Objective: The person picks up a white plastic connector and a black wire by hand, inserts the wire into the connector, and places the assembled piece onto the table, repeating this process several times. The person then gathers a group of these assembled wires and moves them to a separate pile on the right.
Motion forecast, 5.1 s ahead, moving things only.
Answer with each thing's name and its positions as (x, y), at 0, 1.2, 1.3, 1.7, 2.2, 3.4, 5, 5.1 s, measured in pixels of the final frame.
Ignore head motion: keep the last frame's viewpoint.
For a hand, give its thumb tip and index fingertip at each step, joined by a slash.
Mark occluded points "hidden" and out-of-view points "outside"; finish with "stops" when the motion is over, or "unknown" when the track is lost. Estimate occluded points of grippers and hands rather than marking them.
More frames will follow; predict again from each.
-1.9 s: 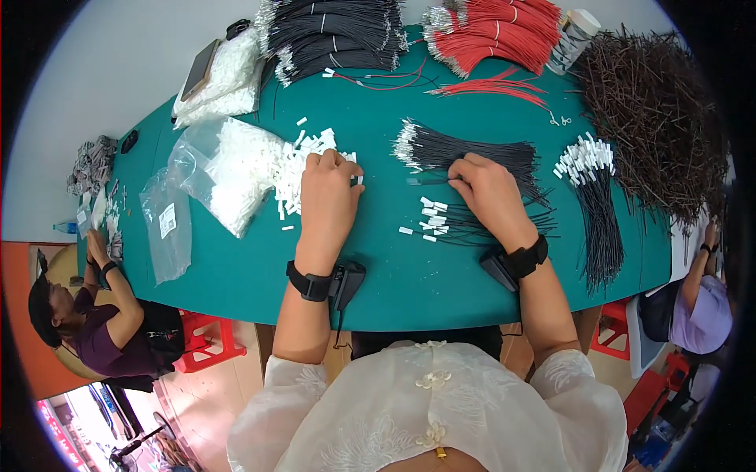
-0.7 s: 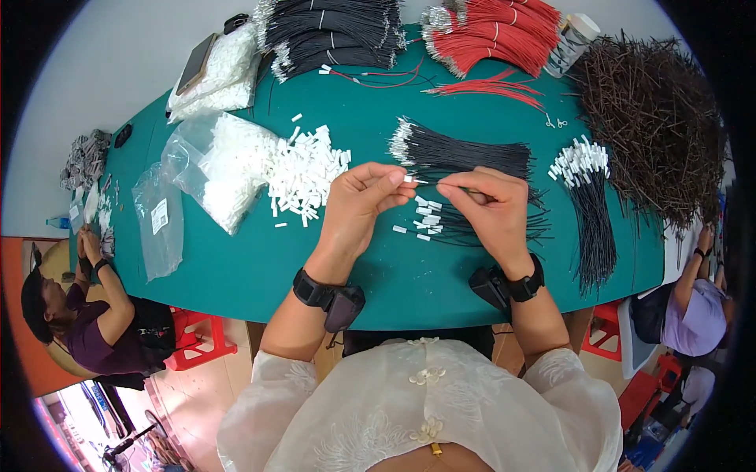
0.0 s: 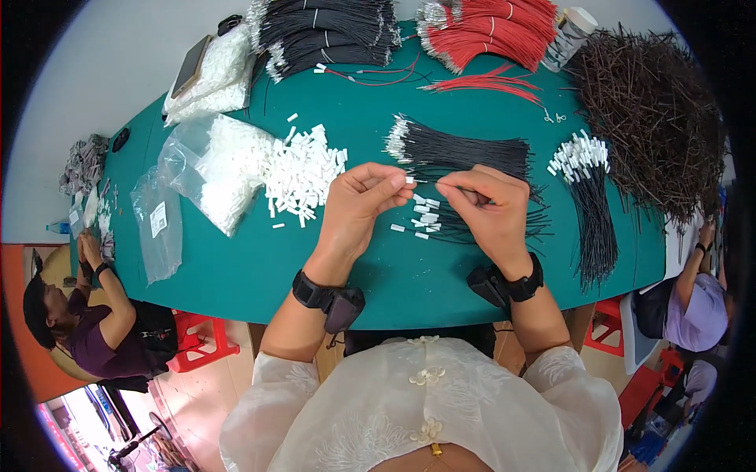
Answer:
thin black wire: (468, 190) (466, 195) (466, 195) (465, 204) (462, 207) (468, 196) hidden hidden
left hand: (396, 174)/(402, 173) (402, 179)/(407, 181) (403, 179)/(408, 181) (404, 181)/(410, 184) (403, 179)/(409, 183) (397, 176)/(404, 178) (420, 199)/(416, 195) (421, 200)/(418, 195)
right hand: (444, 189)/(446, 179) (443, 193)/(440, 183) (443, 193)/(440, 185) (441, 196)/(439, 188) (436, 197)/(435, 190) (442, 192)/(440, 185) (459, 186)/(458, 179) (459, 184)/(457, 177)

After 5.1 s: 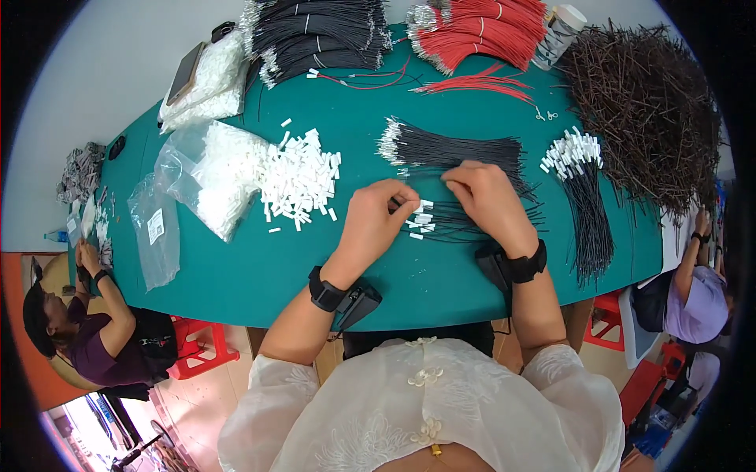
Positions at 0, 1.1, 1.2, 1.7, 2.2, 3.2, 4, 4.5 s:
pile of loose white connectors: (298, 177) (298, 177) (298, 177) (316, 163) (320, 159) (339, 154) stops
left hand: (416, 201)/(412, 197) (293, 236)/(262, 218) (297, 238)/(263, 220) (366, 182)/(342, 164) (389, 191)/(374, 176) (325, 203)/(295, 171) (370, 187)/(347, 165) (364, 200)/(341, 187)
right hand: (453, 185)/(451, 178) (452, 192)/(458, 178) (446, 199)/(453, 184) (438, 216)/(450, 196) (437, 238)/(439, 208) (438, 245)/(437, 215) stops

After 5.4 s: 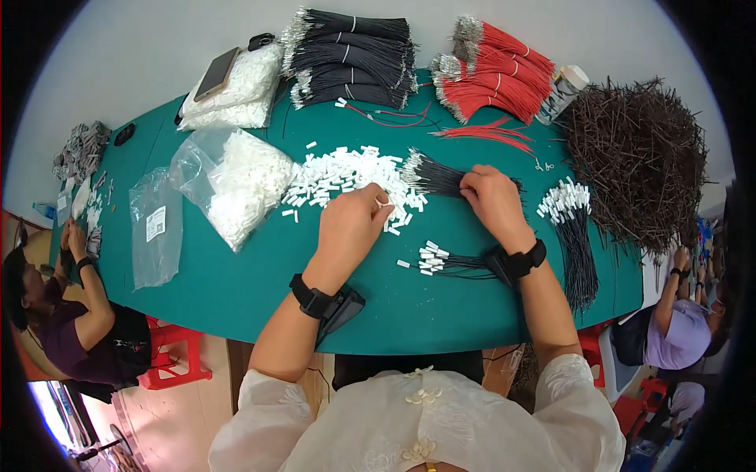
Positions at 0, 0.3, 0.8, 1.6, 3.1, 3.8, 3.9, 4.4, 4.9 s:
small white plastic connector: (382, 203) hidden hidden (407, 216) (424, 218) (431, 222) stops
thin black wire: hidden (475, 185) (456, 228) (472, 223) hidden (477, 234) stops
left hand: (387, 210)/(380, 204) (408, 211)/(402, 205) (423, 227)/(424, 222) (404, 222)/(410, 208) (406, 208)/(429, 216) (421, 219)/(428, 217) (423, 222)/(427, 218) (423, 225)/(425, 225) (424, 229)/(426, 228)
right hand: (467, 193)/(468, 185) (477, 187)/(477, 181) (442, 232)/(442, 220) (456, 221)/(460, 215) unknown

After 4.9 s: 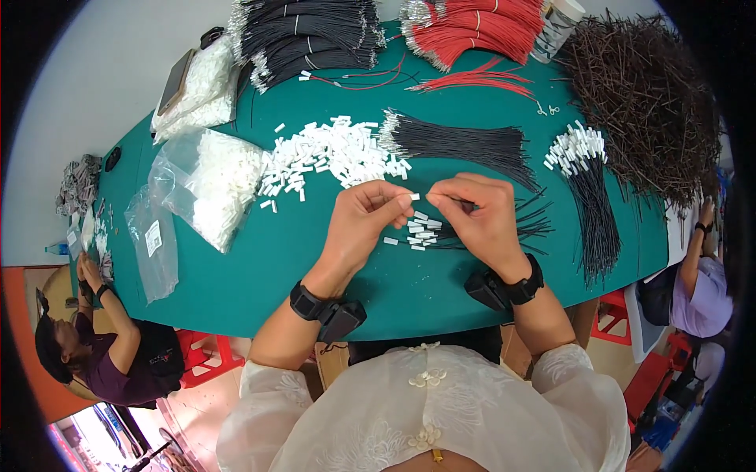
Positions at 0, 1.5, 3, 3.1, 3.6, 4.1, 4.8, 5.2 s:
small white plastic connector: (413, 197) (419, 211) stops
thin black wire: hidden (463, 164) (462, 192) stops
left hand: (408, 198)/(411, 197) (400, 182)/(394, 177) (385, 179)/(394, 175) (385, 179)/(394, 176) (390, 183)/(396, 183) (394, 186)/(398, 185) (397, 190)/(396, 178) (400, 195)/(398, 183)
right hand: (434, 198)/(435, 192) (458, 168)/(459, 163) (433, 190)/(439, 187) stops

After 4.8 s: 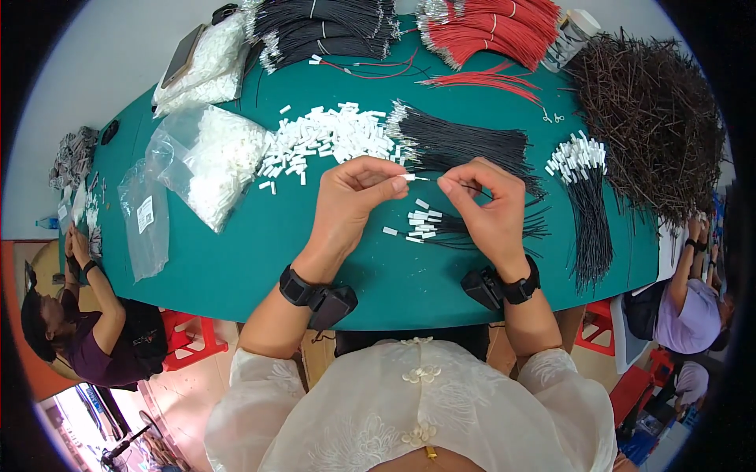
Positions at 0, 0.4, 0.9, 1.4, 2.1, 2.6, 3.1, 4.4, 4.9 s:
small white plastic connector: (409, 177) (411, 181) (415, 185) (415, 184) (420, 204) stops
thin black wire: (470, 188) (468, 190) (465, 193) (465, 195) (465, 209) hidden hidden hidden hidden
small white plastic connector: hidden hidden hidden hidden hidden (366, 192) hidden (406, 181) (403, 174)
thin black wire: hidden hidden hidden hidden hidden (468, 162) (464, 170) (460, 189) (467, 184)
left hand: (401, 181)/(402, 169) (404, 186)/(403, 174) (407, 191)/(404, 180) (406, 189)/(407, 179) (425, 208)/(424, 198) (368, 197)/(369, 184) (390, 193)/(390, 185) (404, 183)/(405, 178) (401, 177)/(406, 165)
right hand: (443, 182)/(449, 181) (439, 186)/(444, 182) (435, 190)/(437, 183) (434, 193)/(435, 185) (467, 204)/(469, 195) (464, 163)/(464, 156) (452, 175)/(454, 175) (435, 192)/(434, 181) (445, 182)/(447, 177)

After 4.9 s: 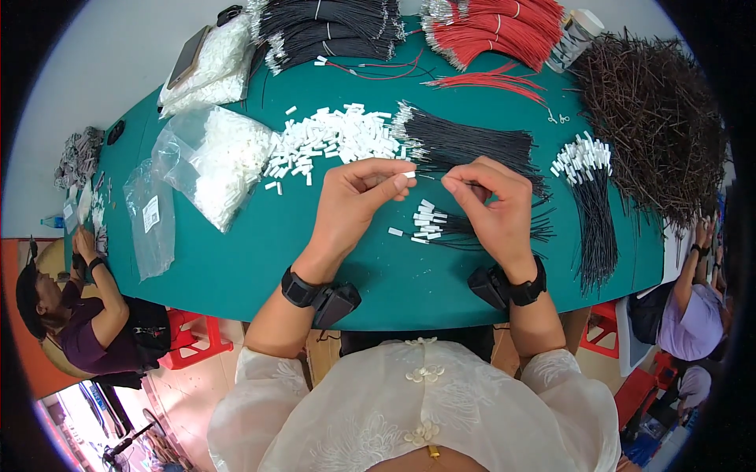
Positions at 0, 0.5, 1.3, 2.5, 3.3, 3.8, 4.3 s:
small white plastic connector: (409, 175) (409, 177) (411, 178) (412, 183) (418, 189) (418, 193) (422, 195)
left hand: (406, 177)/(411, 166) (403, 179)/(408, 167) (403, 179)/(406, 167) (407, 189)/(406, 173) (410, 196)/(409, 186) (411, 200)/(412, 190) (417, 201)/(416, 191)
right hand: (450, 182)/(452, 177) (447, 183)/(448, 177) (446, 185)/(450, 179) (444, 189)/(447, 184) (441, 193)/(444, 189) stops

